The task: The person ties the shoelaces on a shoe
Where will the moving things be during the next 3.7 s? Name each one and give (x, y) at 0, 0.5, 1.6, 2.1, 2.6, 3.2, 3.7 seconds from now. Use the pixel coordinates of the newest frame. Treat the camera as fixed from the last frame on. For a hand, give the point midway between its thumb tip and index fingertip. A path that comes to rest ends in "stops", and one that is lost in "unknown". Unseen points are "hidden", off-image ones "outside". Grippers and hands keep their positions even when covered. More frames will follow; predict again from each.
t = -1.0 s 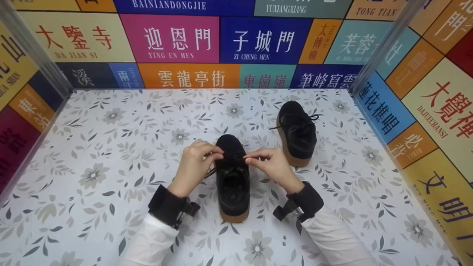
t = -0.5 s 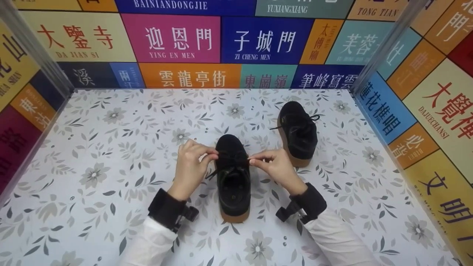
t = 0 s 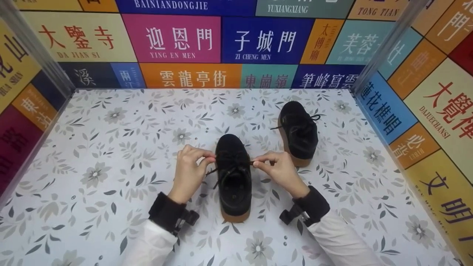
black lace-up shoe with brown sole: (234, 178) (234, 178) (233, 178) (233, 178) (233, 178) (235, 178) (247, 172)
left hand: (221, 154) (218, 158) (219, 163) (214, 174) (223, 174) (232, 174) (245, 171)
right hand: (256, 160) (257, 163) (255, 164) (259, 164) (255, 169) (250, 167) (264, 165)

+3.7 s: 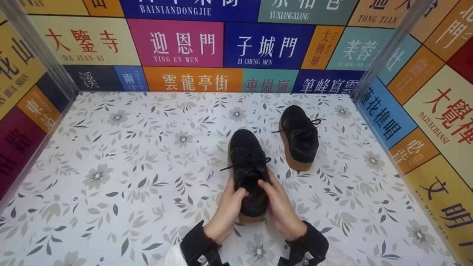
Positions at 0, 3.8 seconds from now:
left hand: (247, 174) (276, 147)

